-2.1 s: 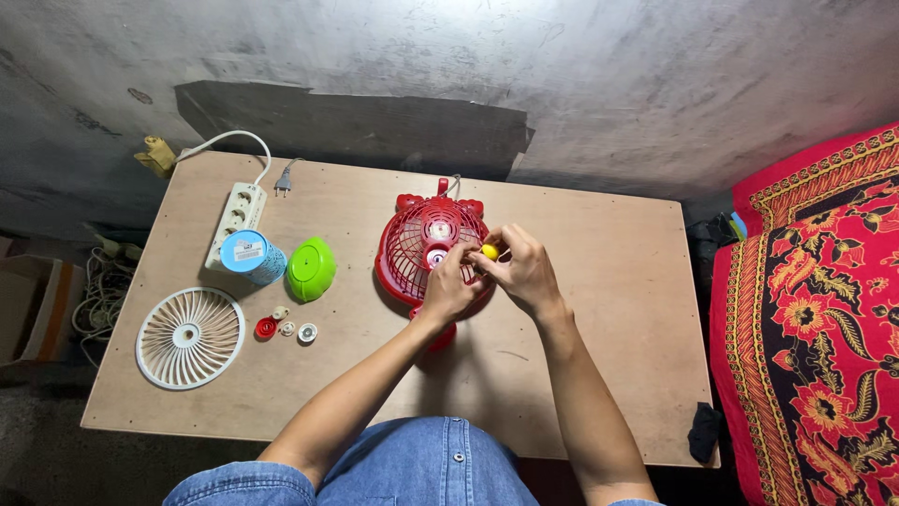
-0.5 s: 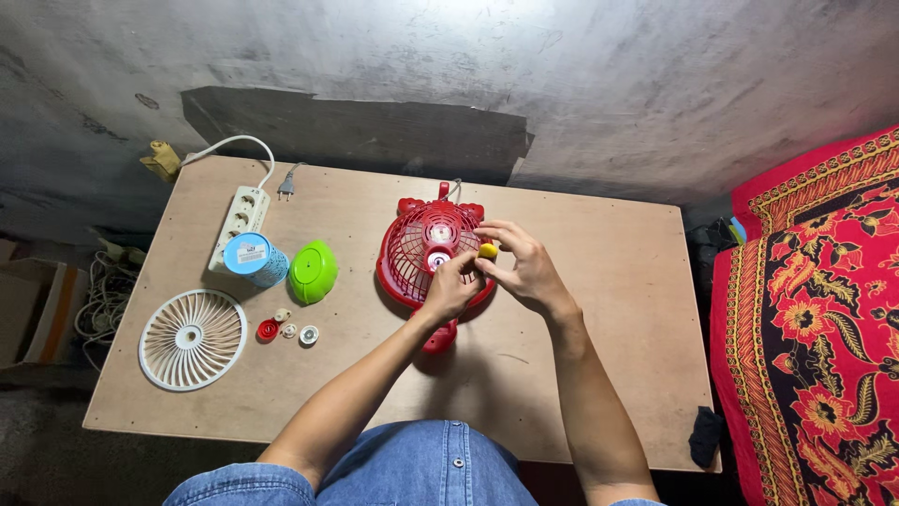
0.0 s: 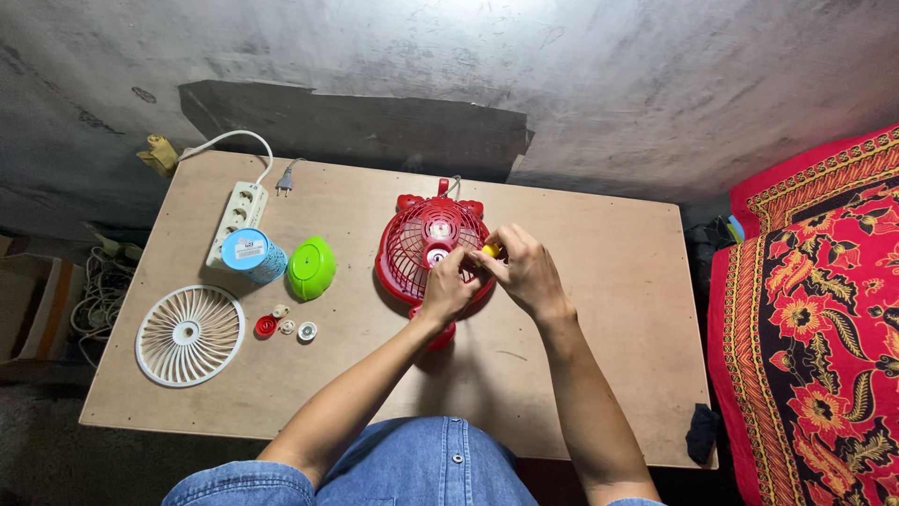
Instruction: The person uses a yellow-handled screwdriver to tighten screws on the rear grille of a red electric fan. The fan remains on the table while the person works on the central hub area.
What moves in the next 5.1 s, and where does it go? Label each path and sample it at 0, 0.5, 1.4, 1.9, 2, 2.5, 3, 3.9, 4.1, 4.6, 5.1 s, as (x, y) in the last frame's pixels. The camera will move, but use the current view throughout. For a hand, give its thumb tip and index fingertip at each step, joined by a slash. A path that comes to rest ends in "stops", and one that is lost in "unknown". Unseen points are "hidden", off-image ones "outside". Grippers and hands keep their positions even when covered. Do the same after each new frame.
right hand: (475, 255)/(493, 245) (477, 253)/(490, 243) (468, 255)/(478, 228) (467, 257)/(487, 245) (468, 255)/(479, 231) (472, 255)/(490, 246) (471, 254)/(494, 245) (476, 266)/(471, 235) (474, 259)/(488, 244) (477, 258)/(478, 242) (481, 260)/(471, 235)

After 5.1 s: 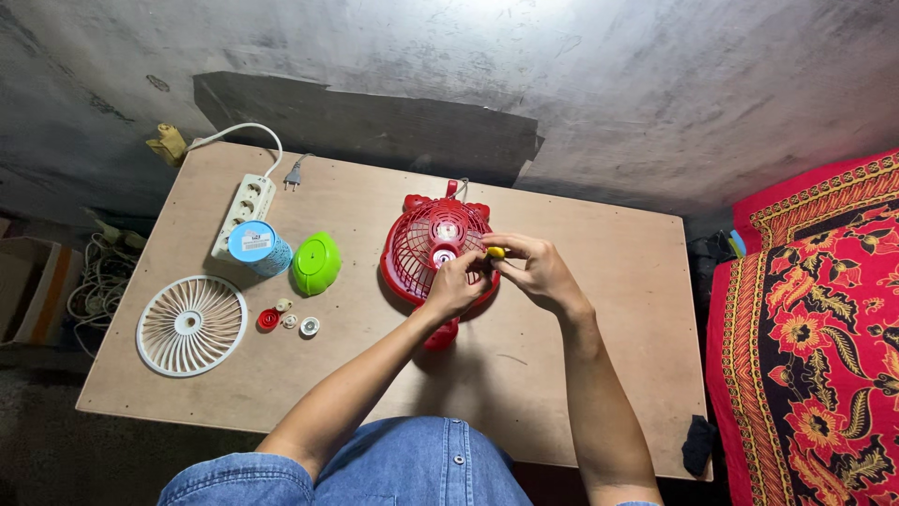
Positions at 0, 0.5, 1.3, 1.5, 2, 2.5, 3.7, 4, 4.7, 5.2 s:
right hand: (491, 263)/(481, 238) (480, 258)/(486, 229) (486, 263)/(482, 246) (481, 259)/(506, 250) (483, 261)/(497, 248) (484, 260)/(485, 246) (482, 258)/(498, 247) (486, 263)/(485, 238) (488, 271)/(481, 247) (486, 268)/(488, 237)

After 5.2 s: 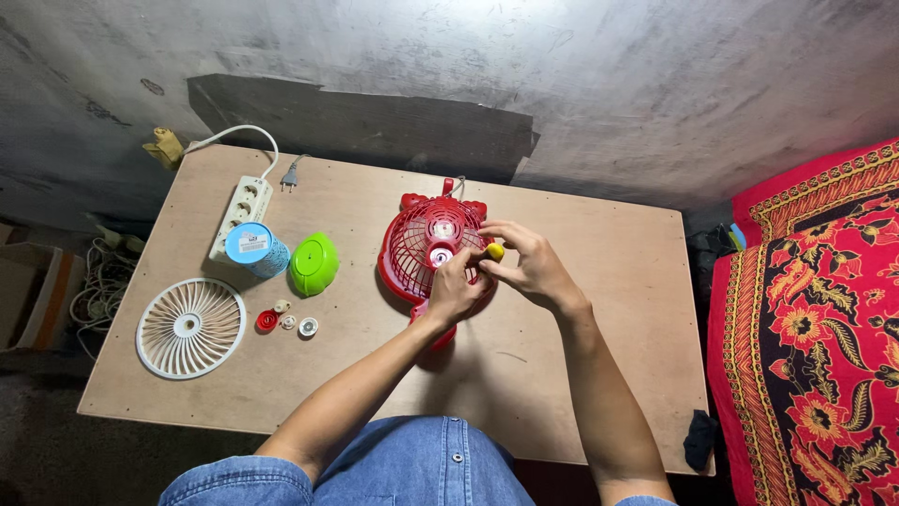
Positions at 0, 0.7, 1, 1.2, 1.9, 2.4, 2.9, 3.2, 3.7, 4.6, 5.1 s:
right hand: (481, 265)/(482, 234) (482, 261)/(475, 240) (479, 254)/(498, 243) (481, 259)/(480, 227) (482, 263)/(475, 242) (485, 265)/(476, 242) (481, 267)/(474, 235) (474, 255)/(497, 247) (479, 257)/(496, 248) (479, 263)/(477, 230) (478, 265)/(481, 227)

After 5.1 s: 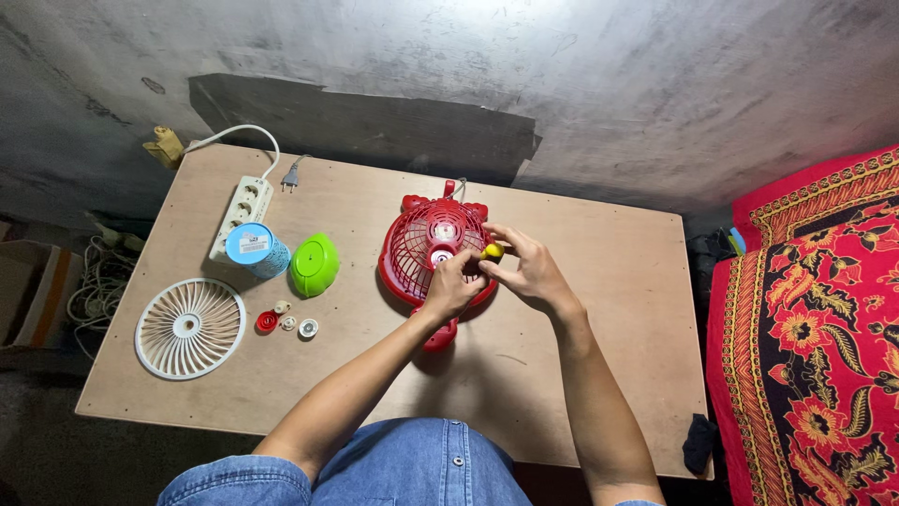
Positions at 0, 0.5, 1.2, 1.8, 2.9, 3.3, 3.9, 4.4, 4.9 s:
yellow-handled screwdriver: (490, 253) (493, 252) (489, 251) (491, 256) (530, 229) (527, 233) (513, 254) (504, 273) (504, 266)
left hand: (488, 275)/(483, 259) (487, 274)/(481, 260) (490, 270)/(484, 261) (486, 281)/(486, 265) (510, 253)/(515, 245) (510, 259)/(509, 256) (482, 253)/(478, 222) (479, 275)/(473, 244) (481, 276)/(477, 244)
right hand: (482, 265)/(485, 227) (479, 261)/(486, 228) (487, 261)/(481, 225) (487, 264)/(486, 227) (521, 228)/(534, 206) (528, 241)/(526, 204) (512, 242)/(525, 238) (506, 262)/(503, 257) (516, 265)/(500, 261)

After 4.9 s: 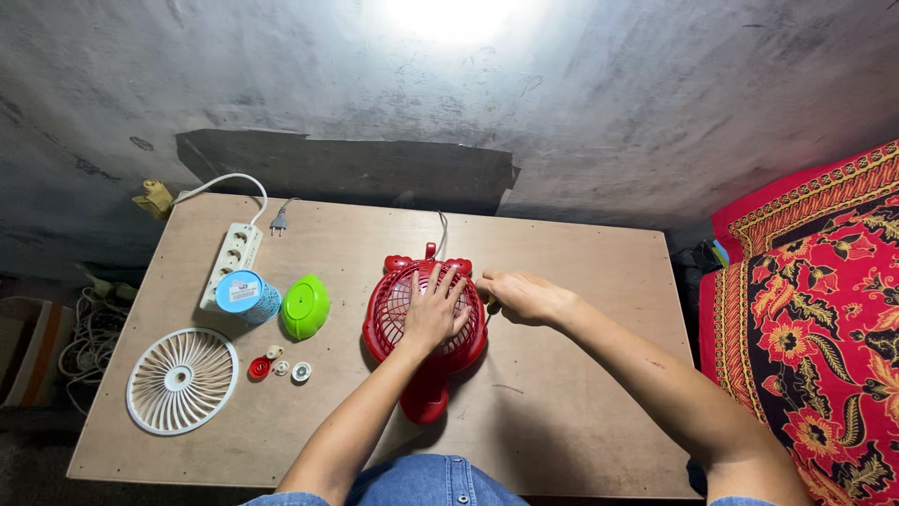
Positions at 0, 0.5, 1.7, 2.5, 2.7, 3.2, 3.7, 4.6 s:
left hand: (469, 309)/(463, 277) (497, 323)/(493, 302) (498, 324)/(500, 287) (496, 318)/(487, 300) (494, 323)/(494, 308) (491, 318)/(487, 305) (493, 318)/(484, 305) (496, 324)/(485, 292)
right hand: (502, 299)/(486, 295) (474, 299)/(512, 298) (502, 301)/(512, 287) (477, 296)/(498, 281) (486, 317)/(476, 294) (483, 312)/(474, 283) (482, 313)/(486, 280) (486, 305)/(504, 294)

